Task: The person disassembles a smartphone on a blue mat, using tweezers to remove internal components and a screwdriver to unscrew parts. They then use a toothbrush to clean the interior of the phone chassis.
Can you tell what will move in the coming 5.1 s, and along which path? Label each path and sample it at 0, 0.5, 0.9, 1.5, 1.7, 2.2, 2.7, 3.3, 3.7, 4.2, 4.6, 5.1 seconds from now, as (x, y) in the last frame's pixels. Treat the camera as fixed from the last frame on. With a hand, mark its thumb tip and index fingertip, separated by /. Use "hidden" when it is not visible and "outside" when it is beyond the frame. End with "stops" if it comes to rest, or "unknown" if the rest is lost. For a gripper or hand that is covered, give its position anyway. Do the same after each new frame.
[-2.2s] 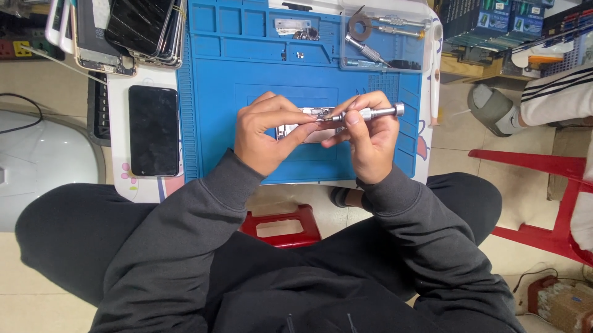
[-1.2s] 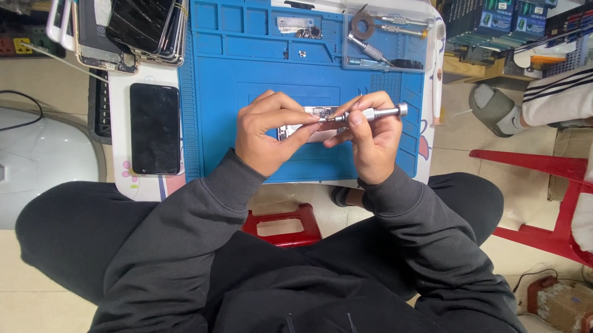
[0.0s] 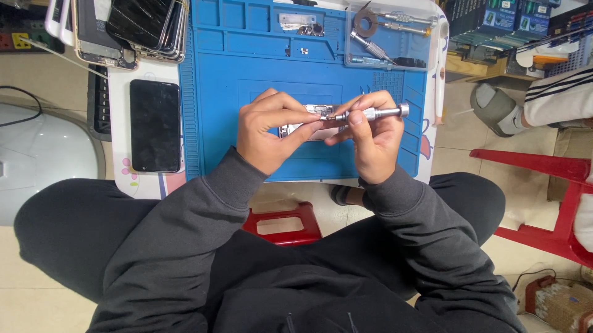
silver precision screwdriver: (372, 114) (368, 115) (366, 116) (366, 111) (354, 110) (312, 130) (306, 132) (305, 134) (297, 132) (282, 131) hidden hidden
open rose-gold phone chassis: (317, 124) (317, 124) (317, 124) (317, 124) (317, 124) (312, 120) (313, 120) (312, 120) (309, 119) (298, 116) (294, 118) (293, 116)
left hand: (319, 121)/(320, 119) (318, 120)/(319, 118) (317, 119)/(320, 118) (316, 122)/(313, 93) (280, 111)/(285, 96) (281, 126)/(283, 100) (280, 126)/(285, 105) stops
right hand: (358, 113)/(356, 108) (359, 113)/(358, 108) (357, 112)/(356, 107) (356, 109)/(355, 105) (342, 106)/(344, 104) (298, 131)/(302, 128) (295, 131)/(297, 128) (293, 132)/(294, 130) (284, 132)/(287, 130) (282, 130)/(279, 120) (283, 126)/(277, 115) (289, 124)/(280, 122)

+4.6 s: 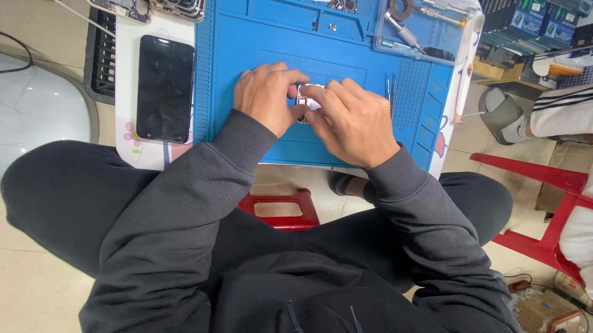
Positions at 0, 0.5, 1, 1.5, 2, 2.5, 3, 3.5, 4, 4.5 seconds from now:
silver precision screwdriver: hidden hidden hidden (453, 31) (437, 23) stops
open rose-gold phone chassis: (315, 100) (314, 97) (317, 101) (334, 106) stops
black phone battery: hidden hidden hidden hidden hidden outside outside (341, 111) (338, 112) (336, 112)
left hand: (301, 109)/(307, 84) (301, 110)/(306, 85) (309, 108)/(306, 82) (307, 107)/(306, 83) (314, 120)/(306, 83) (305, 127)/(311, 83) (305, 127)/(311, 82) (304, 125)/(313, 83) (301, 125)/(311, 82) (299, 123)/(309, 82)
right hand: (308, 107)/(304, 94) (314, 105)/(305, 101) (315, 98)/(314, 95) (466, 34)/(464, 28) (443, 32)/(445, 26) outside outside (354, 113)/(357, 98) (352, 112)/(352, 99) (351, 111)/(353, 93)

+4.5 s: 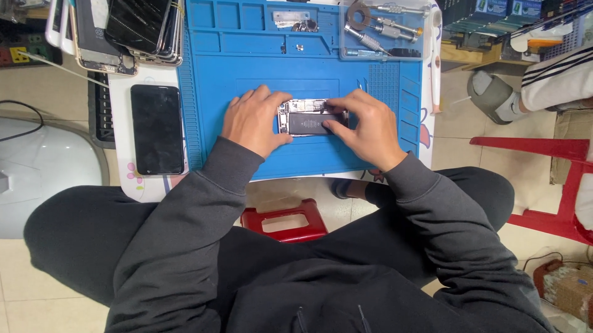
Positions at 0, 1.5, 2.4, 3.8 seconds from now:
black phone battery: (316, 124) (325, 124) (328, 122) (322, 123)
white toothbrush: (436, 67) (436, 67) (441, 54) (514, 238)
left hand: (285, 140)/(288, 101) (321, 138)/(323, 113) (323, 135)/(326, 110) (313, 145)/(317, 117)
right hand: (329, 121)/(328, 104) (343, 117)/(344, 102) (433, 71)/(443, 65) (504, 226)/(497, 254)

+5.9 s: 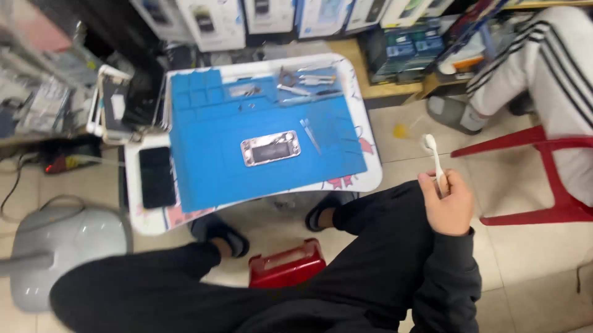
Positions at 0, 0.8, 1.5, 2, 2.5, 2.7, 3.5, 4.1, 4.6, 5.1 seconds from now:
open rose-gold phone chassis: (271, 148) (272, 156) (276, 151) (266, 170) (271, 172) (269, 172) (269, 175) (260, 170) (261, 170) (252, 165)
black phone battery: (271, 152) (272, 160) (272, 156) (262, 175) (266, 169) (263, 169) (264, 169) (289, 155) (325, 128) (323, 130)
white toothbrush: (438, 170) (282, 150) (288, 151) (269, 171) (265, 174) (261, 178) (260, 174) (306, 135) (316, 99) (283, 166)
right hand: (422, 176)/(430, 179) (291, 171)/(278, 138) (274, 179)/(282, 156) (267, 172)/(261, 151) (262, 178)/(262, 152) (258, 182)/(260, 151) (259, 185)/(264, 154) (287, 154)/(292, 142) (321, 131)/(318, 113) (288, 162)/(284, 160)

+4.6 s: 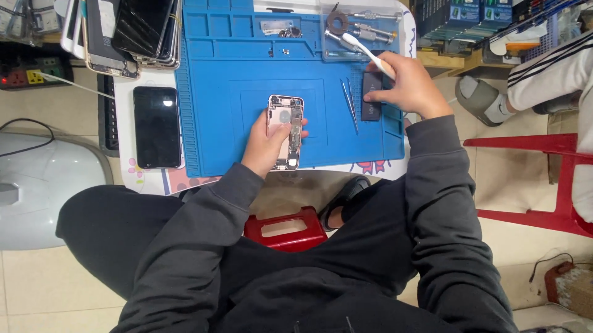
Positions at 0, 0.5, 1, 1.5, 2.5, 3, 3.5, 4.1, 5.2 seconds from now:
open rose-gold phone chassis: (284, 132) (277, 126) (270, 138) (273, 134) (271, 133) (267, 132) (267, 129) (290, 127) (289, 131)
white toothbrush: (371, 56) (319, 137) (315, 129) (316, 117) (310, 127) (316, 126) (316, 132) (329, 128) (326, 138)
left hand: (290, 123)/(294, 109) (272, 104)/(283, 97) (267, 114)/(286, 116) (269, 113)/(284, 117) (266, 113)/(282, 114) (261, 112)/(279, 111) (266, 111)/(271, 99) (306, 137)/(290, 107) (304, 139)/(294, 112)
right hand: (367, 99)/(368, 75) (328, 134)/(320, 129) (321, 130)/(313, 127) (319, 125)/(312, 121) (317, 125)/(309, 123) (320, 124)/(313, 124) (319, 137)/(314, 138) (316, 147)/(316, 144) (310, 154)/(311, 152)

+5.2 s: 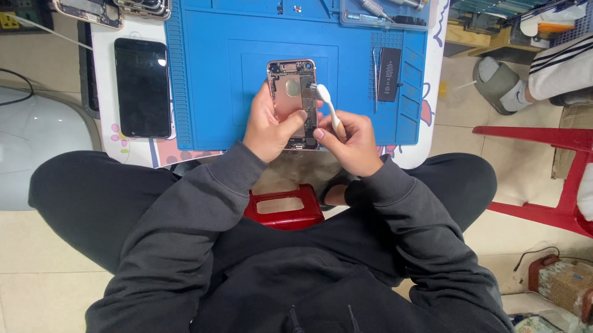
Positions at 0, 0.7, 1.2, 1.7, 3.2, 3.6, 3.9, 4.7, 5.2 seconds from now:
open rose-gold phone chassis: (294, 105) (289, 92) (292, 96) (291, 98) (289, 96) (289, 96) (289, 93) (286, 90) (277, 89)
white toothbrush: (334, 115) (328, 96) (337, 88) (335, 88) (334, 90) (332, 107) (335, 95) (334, 98) (326, 119)
left hand: (310, 115)/(301, 83) (295, 101)/(289, 71) (299, 103)/(297, 76) (301, 104)/(295, 80) (303, 101)/(294, 74) (298, 105)/(294, 78) (301, 105)/(292, 76) (293, 96)/(289, 67) (280, 90)/(279, 63)
right hand: (314, 131)/(316, 130) (333, 98)/(324, 96) (340, 91)/(333, 88) (341, 90)/(333, 89) (338, 95)/(329, 95) (338, 107)/(328, 111) (338, 98)/(330, 101) (337, 102)/(328, 107) (330, 115)/(321, 122)

